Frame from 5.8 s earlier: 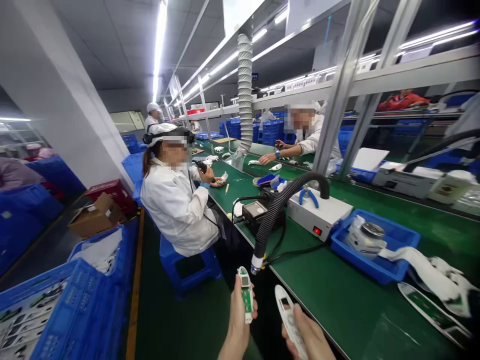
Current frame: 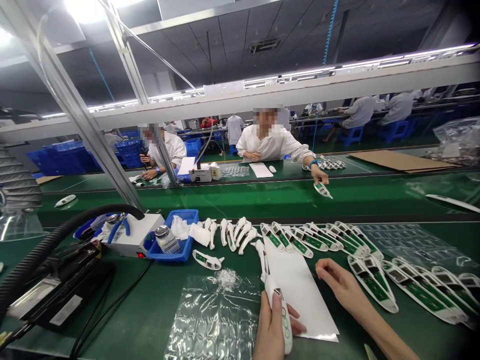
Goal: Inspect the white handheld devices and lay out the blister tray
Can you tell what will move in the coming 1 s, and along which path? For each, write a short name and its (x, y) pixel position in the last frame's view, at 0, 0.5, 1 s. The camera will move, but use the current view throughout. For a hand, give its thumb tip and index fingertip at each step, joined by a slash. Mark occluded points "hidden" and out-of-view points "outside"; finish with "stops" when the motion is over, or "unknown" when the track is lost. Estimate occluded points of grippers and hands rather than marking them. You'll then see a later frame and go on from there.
white device body with green circuit board: (275, 312) (266, 336) (262, 341)
white device front cover with display window: (283, 316) (271, 337) (266, 344)
left hand: (274, 289)/(284, 298) (250, 306)/(282, 339) (242, 312)/(283, 343)
right hand: (314, 270)/(318, 278) (271, 310)/(278, 330) (264, 314)/(271, 332)

